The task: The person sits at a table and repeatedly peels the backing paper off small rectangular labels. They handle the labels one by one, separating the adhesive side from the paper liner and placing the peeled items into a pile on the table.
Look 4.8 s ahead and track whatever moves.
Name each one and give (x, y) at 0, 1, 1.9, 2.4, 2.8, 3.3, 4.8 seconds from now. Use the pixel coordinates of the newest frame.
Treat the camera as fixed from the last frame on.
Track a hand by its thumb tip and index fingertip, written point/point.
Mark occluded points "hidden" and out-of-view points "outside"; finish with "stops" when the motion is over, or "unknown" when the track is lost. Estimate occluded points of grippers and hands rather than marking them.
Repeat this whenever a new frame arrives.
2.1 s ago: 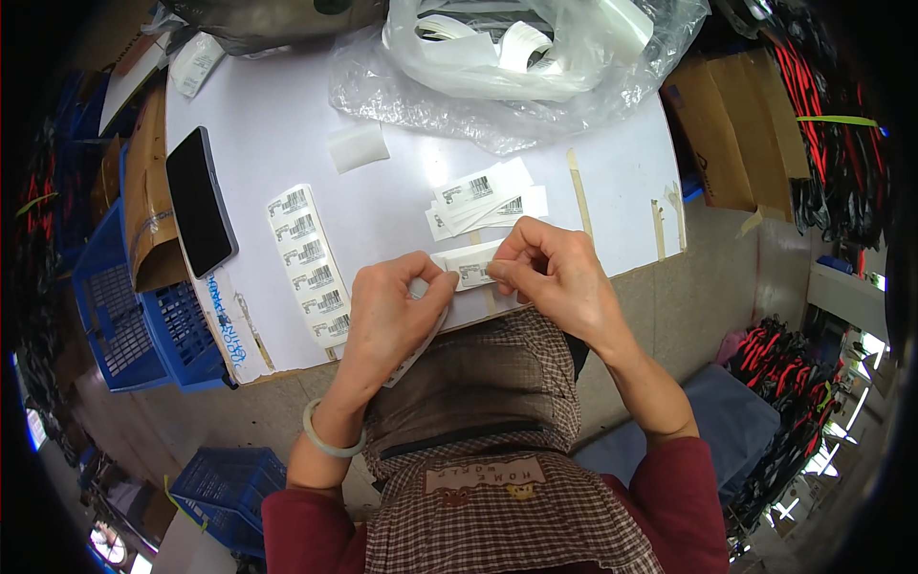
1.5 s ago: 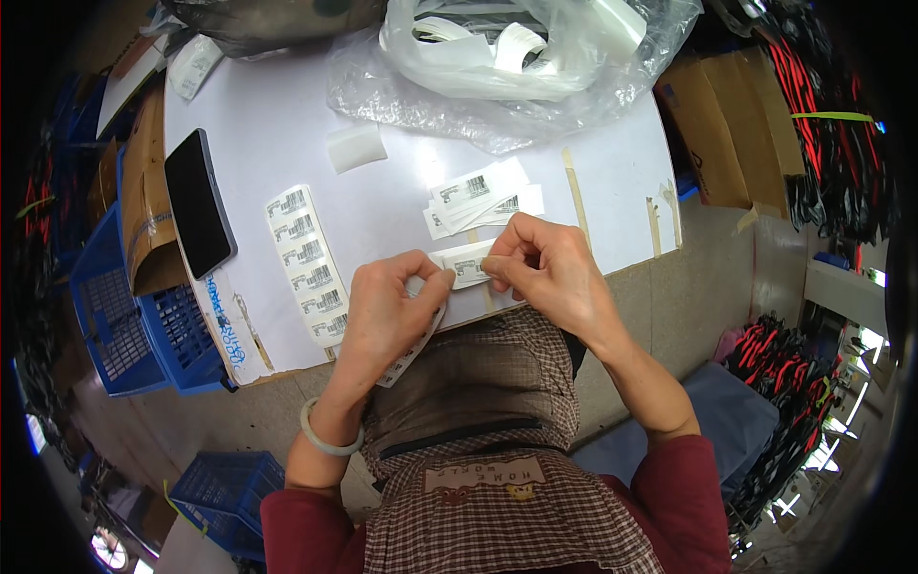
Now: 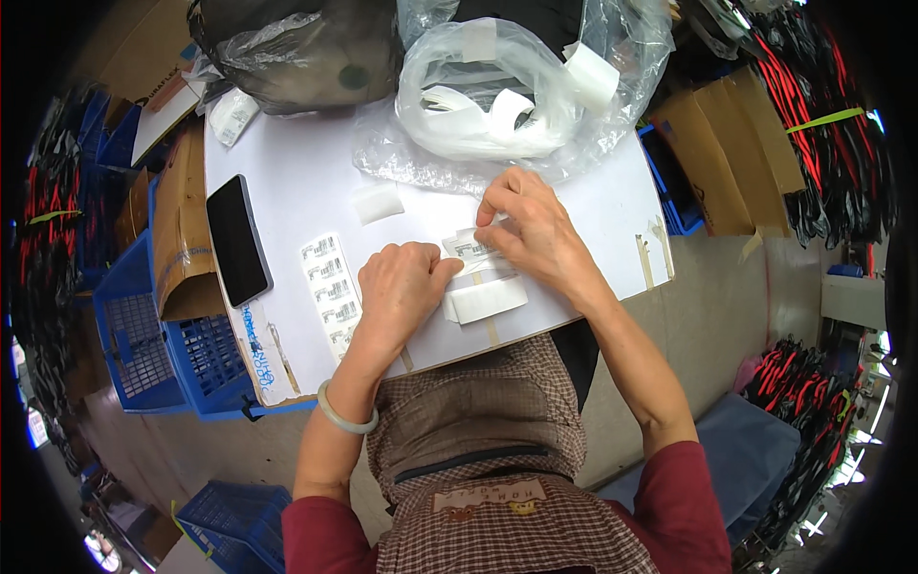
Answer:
label backing strip: hidden (418, 348) (433, 361) (435, 375) (433, 377) (423, 372) (436, 369)
white fabric tag: (488, 298) (488, 298) (488, 298) (478, 300) (477, 300) (479, 291) (479, 246)
barcode sticker: hidden hidden (504, 287) (481, 302) (480, 301) (479, 293) (467, 253)
left hand: (454, 262)/(427, 282) (443, 270)/(442, 295) (441, 331)/(438, 330) (459, 313)/(447, 326) (461, 312)/(448, 326) (453, 289)/(435, 313) (457, 312)/(446, 328)
right hand: (485, 234)/(493, 223) (482, 311)/(486, 287) (527, 297)/(528, 283) (501, 293)/(511, 292) (501, 294)/(511, 295) (505, 281)/(513, 285) (500, 293)/(509, 290)

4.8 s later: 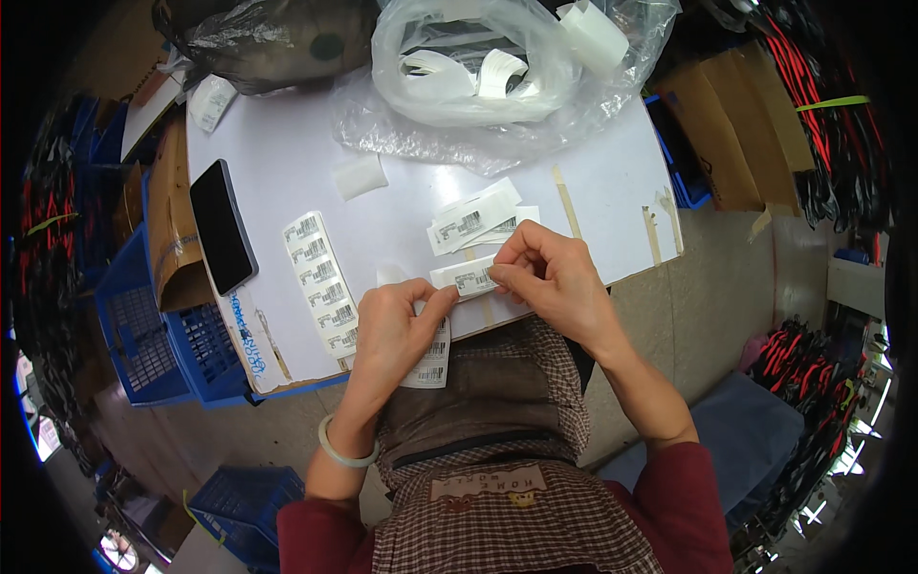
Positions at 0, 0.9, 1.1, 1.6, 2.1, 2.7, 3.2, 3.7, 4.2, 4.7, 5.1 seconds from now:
label backing strip: (429, 352) (431, 360) (409, 307) (449, 321) (454, 344) (416, 349) (392, 279) (435, 347) (438, 343) (443, 339) (416, 327)
white fabric tag: (472, 278) (473, 277) (459, 231) (473, 221) (473, 221) (473, 221) (473, 221) (473, 221) hidden hidden hidden
white fabric tag: hidden hidden (480, 274) (480, 274) (480, 274) (480, 274) (471, 278) (471, 276) (463, 223) (476, 216) (476, 216)
barcode sticker: (475, 280) (476, 279) (459, 231) (468, 225) (468, 225) (468, 225) (468, 225) (468, 225) hidden hidden hidden
barcode sticker: hidden hidden hidden (439, 283) (442, 326) (501, 265) (478, 281) (475, 278) (462, 223) (470, 218) (470, 218)
barcode sticker: hidden hidden hidden hidden hidden hidden hidden hidden hidden (435, 313) (491, 270)
left hand: (450, 290)/(440, 307) (454, 275)/(434, 303) (443, 233)/(412, 257) (453, 299)/(454, 238) (446, 339)/(444, 308) (432, 324)/(431, 320) (455, 289)/(441, 308) (464, 283)/(442, 307) (443, 232)/(415, 253) (452, 317)/(445, 300) (439, 302)/(434, 307)
right hand: (495, 270)/(505, 266) (500, 263)/(511, 258) (473, 218)/(496, 210) (450, 298)/(462, 272) (467, 324)/(470, 298) (522, 272)/(529, 273) (493, 276)/(507, 274) (492, 271)/(504, 269) (480, 204)/(512, 192) (476, 314)/(478, 296) (512, 267)/(520, 268)

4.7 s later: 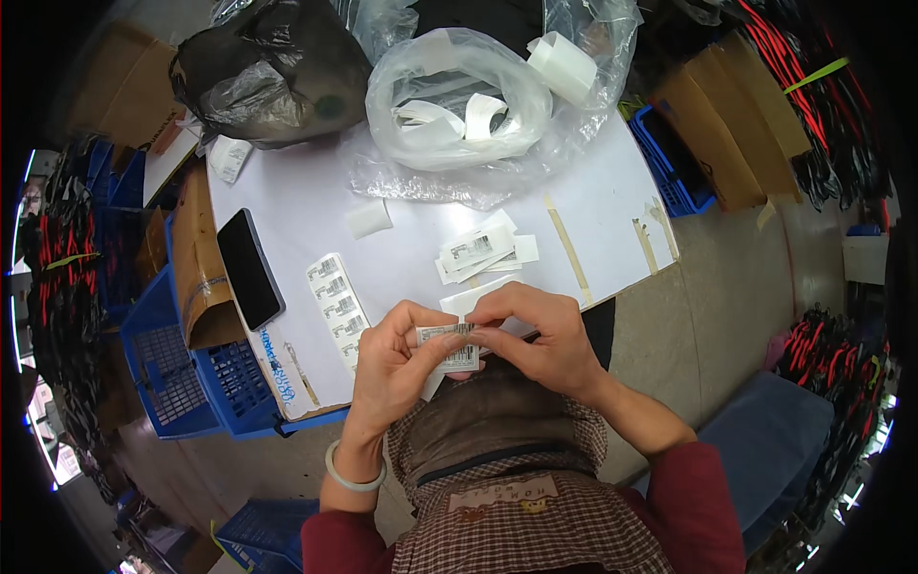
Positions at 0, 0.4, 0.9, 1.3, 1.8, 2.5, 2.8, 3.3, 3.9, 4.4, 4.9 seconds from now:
label backing strip: (452, 359) (430, 351) (399, 296) (397, 294) (382, 226) (432, 401) (444, 364) (375, 340) (416, 346) (451, 351) (365, 254)
white fabric tag: (470, 297) (470, 297) (477, 302) (477, 301) (463, 246) (478, 248) (478, 248) (478, 248) (478, 248) (478, 248) hidden
white fabric tag: hidden hidden hidden hidden (476, 301) (476, 301) (476, 301) (474, 300) (475, 301) (476, 303) (461, 248)
barcode sticker: (443, 336) (493, 295) (485, 306) (484, 302) (480, 280) (475, 248) (475, 248) (475, 248) (475, 248) (475, 248) hidden
barcode sticker: hidden hidden hidden hidden hidden (451, 337) (518, 279) (488, 306) (486, 302) (485, 302) (460, 248)
left hand: (458, 338)/(453, 324) (450, 328)/(447, 332) (463, 315)/(453, 331) (470, 312)/(456, 335) (462, 259)/(434, 274) (454, 340)/(457, 334) (447, 351)/(443, 348) (465, 315)/(454, 332) (466, 311)/(458, 329) (470, 306)/(457, 331) (450, 259)/(424, 282)
right hand: (480, 334)/(480, 318) (511, 290)/(519, 291) (501, 297)/(512, 294) (501, 294)/(511, 291) (476, 244)/(499, 233) (482, 340)/(485, 325) (537, 289)/(539, 281) (501, 296)/(509, 296) (499, 292)/(509, 294) (503, 291)/(510, 293) (469, 239)/(487, 228)

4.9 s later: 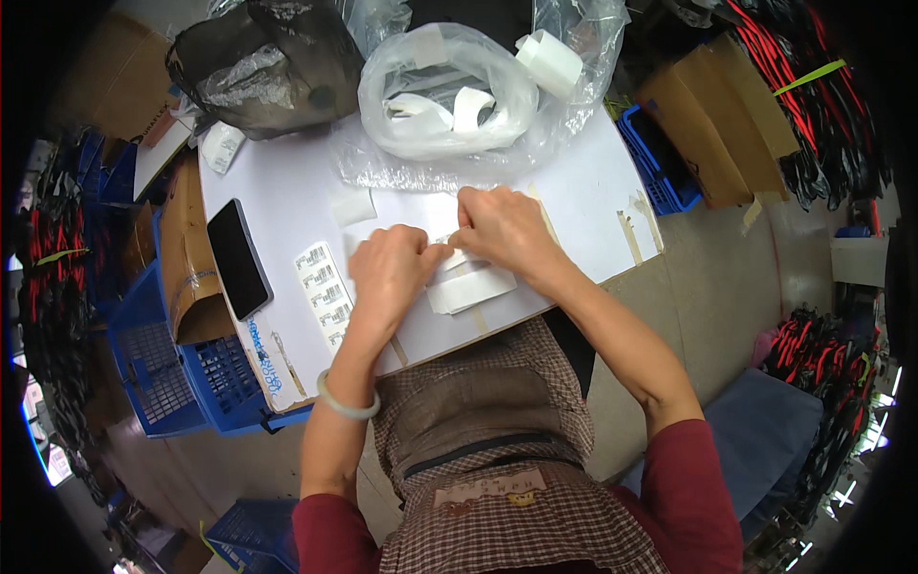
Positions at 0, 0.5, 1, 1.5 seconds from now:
label backing strip: (354, 244) (472, 180) hidden hidden
barcode sticker: (448, 240) (456, 236) (465, 233) (465, 233)
left hand: (437, 249)/(412, 272) (502, 289)/(503, 239) (291, 252)/(243, 252) (268, 241)/(238, 246)
right hand: (456, 231)/(474, 219) (512, 167)/(501, 157) (595, 76)/(608, 73) (661, 158)/(658, 160)

